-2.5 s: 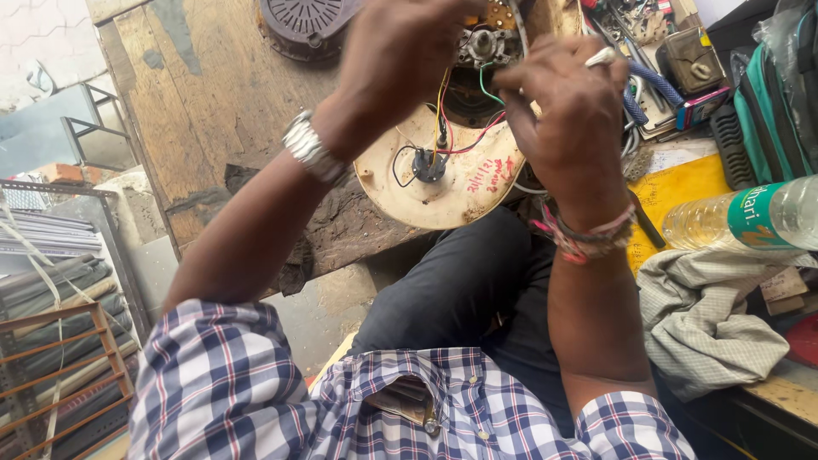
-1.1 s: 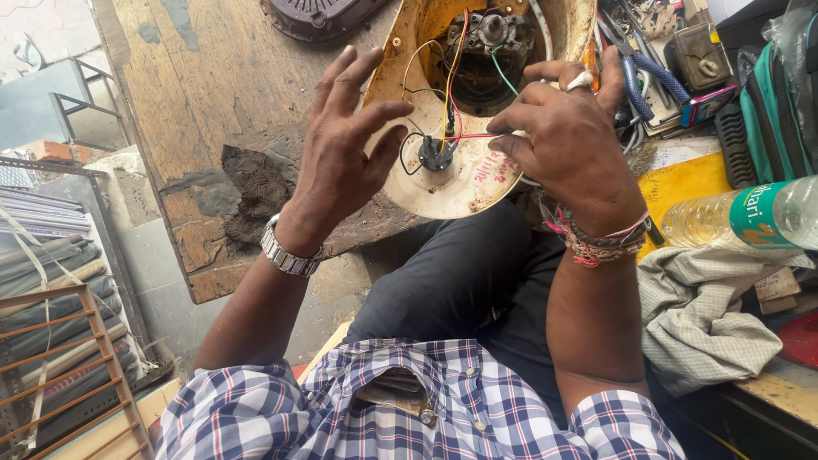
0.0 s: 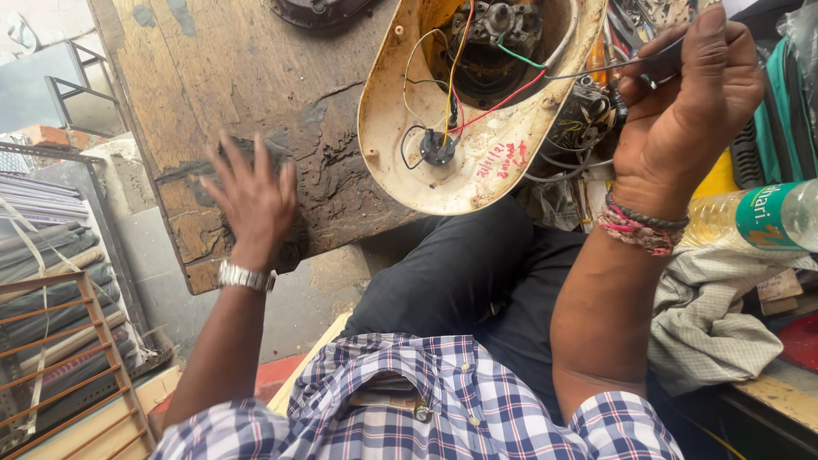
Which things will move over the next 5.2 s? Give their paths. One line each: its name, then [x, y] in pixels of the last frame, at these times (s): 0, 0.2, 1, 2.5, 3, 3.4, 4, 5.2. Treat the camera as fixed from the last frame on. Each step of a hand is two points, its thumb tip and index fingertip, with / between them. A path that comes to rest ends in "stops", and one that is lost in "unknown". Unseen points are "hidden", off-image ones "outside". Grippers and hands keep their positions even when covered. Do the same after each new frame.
dark dirty rag: [275, 211] [264, 182] [328, 226] stops
left hand: [287, 162]/[257, 137] [291, 201]/[279, 184] [302, 74]/[290, 54] outside [395, 15]/outside [415, 88]/[433, 88] [425, 45]/[425, 47] [475, 6]/[449, 2]
right hand: [714, 27]/[684, 57] [703, 25]/[680, 57] [562, 180]/[553, 169] [548, 177]/[542, 168] [551, 173]/[545, 165] [551, 175]/[546, 167] [555, 176]/[547, 168] [555, 174]/[551, 163]

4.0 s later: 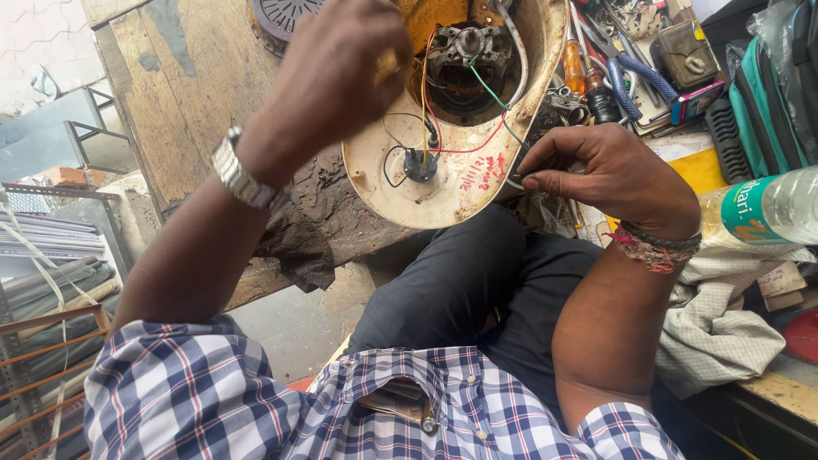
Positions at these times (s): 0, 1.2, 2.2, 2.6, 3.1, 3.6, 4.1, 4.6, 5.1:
left hand: [394, 66]/[394, 68] [439, 26]/[416, 24] [433, 88]/[423, 96] [454, 96]/[449, 87] [495, 70]/[485, 65] [467, 75]/[473, 57] [470, 121]/[464, 116] [405, 148]/[402, 143] [410, 74]/[403, 72]
right hand: [530, 182]/[522, 174] [529, 179]/[525, 169] [538, 172]/[533, 162] [542, 163]/[535, 146] [495, 87]/[495, 44] [531, 69]/[533, 59] [504, 118]/[504, 94] [487, 97]/[492, 82] [621, 34]/[640, 30]

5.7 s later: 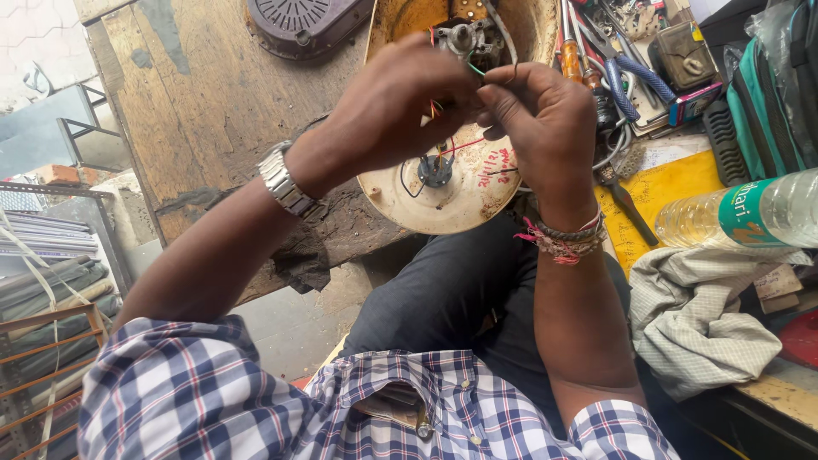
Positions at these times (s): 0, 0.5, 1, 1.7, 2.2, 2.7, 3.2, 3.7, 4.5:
left hand: [481, 116]/[468, 111] [449, 112]/[428, 111] [449, 131]/[460, 111] [465, 135]/[466, 125] [456, 117]/[453, 109] [455, 114]/[457, 105] [462, 122]/[460, 117] stops
right hand: [484, 90]/[483, 81] [488, 83]/[502, 80] [485, 90]/[497, 83] [523, 67]/[566, 26] [498, 112]/[498, 106] [451, 129]/[463, 125] [473, 115]/[481, 105] [469, 109]/[473, 95] [473, 101]/[483, 91]

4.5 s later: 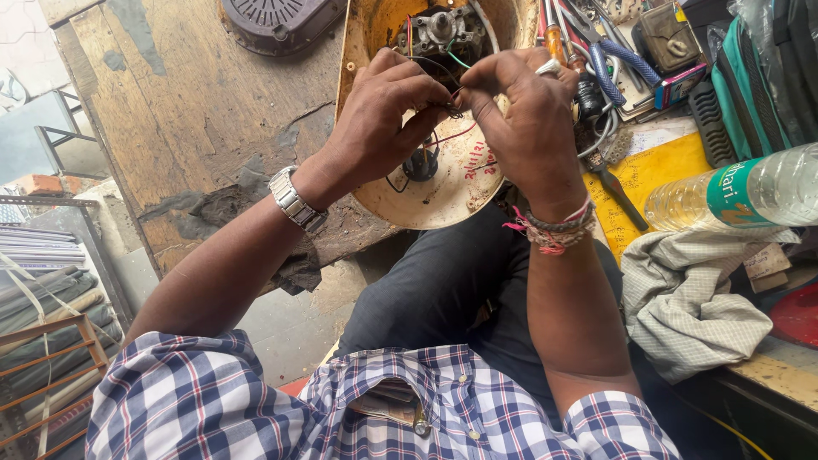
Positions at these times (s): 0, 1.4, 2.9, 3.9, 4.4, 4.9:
left hand: [445, 114]/[448, 103] [470, 117]/[464, 106] [487, 160]/[458, 141] [388, 67]/[392, 29] [371, 187]/[330, 149] [379, 194]/[342, 146]
right hand: [457, 93]/[467, 83] [483, 76]/[500, 71] [533, 76]/[538, 67] [442, 133]/[430, 108] [487, 91]/[514, 50] [447, 108]/[448, 58]

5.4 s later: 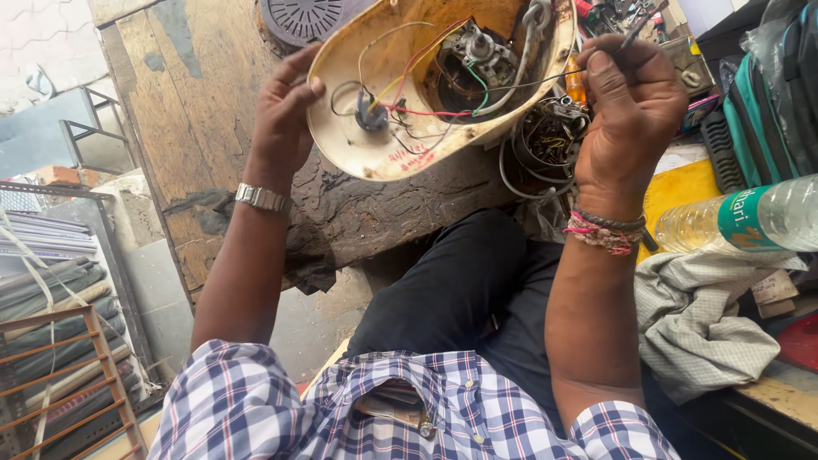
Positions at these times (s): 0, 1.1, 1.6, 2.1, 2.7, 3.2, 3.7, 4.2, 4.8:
purple vented base cover: [311, 15] [311, 15] [300, 12] [262, 62] [275, 89] [273, 128] [274, 110] [237, 40] outside
left hand: [321, 88]/[320, 47] [302, 151]/[270, 124] [272, 24]/[263, 37] [284, 161]/[295, 167] [251, 141]/[235, 90] [286, 193]/[276, 148] [292, 161]/[293, 131] [195, 94]/[195, 85] outside
right hand: [599, 57]/[611, 46] [611, 52]/[630, 34] [605, 60]/[630, 42] [609, 59]/[631, 54] [610, 60]/[632, 50] [604, 63]/[620, 43] [615, 58]/[610, 43] [536, 77]/[539, 61] [471, 97]/[471, 67]

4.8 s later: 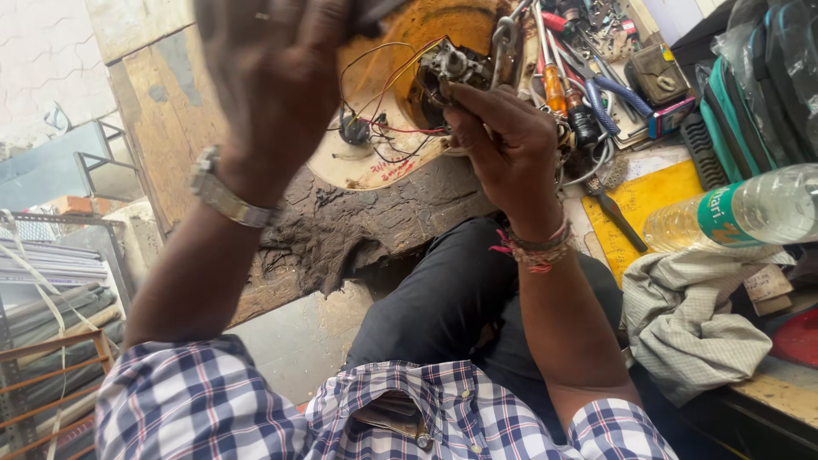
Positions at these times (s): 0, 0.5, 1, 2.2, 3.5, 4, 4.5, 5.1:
purple vented base cover: [351, 13] [446, 25] [450, 31] [449, 34] [440, 23] [401, 24] [366, 25] [455, 33]
left hand: [342, 5]/outside [401, 51]/outside [408, 53]/outside [416, 51]/outside [404, 28]/[401, 12] [264, 14]/[279, 12] [338, 25]/[354, 0] [397, 61]/[401, 19]
right hand: [451, 114]/[449, 87] [457, 104]/[447, 93] [472, 99]/[452, 96] [471, 99]/[449, 93] [450, 85]/[449, 71] [433, 130]/[440, 117] [415, 128]/[413, 108] [445, 77]/[443, 70]

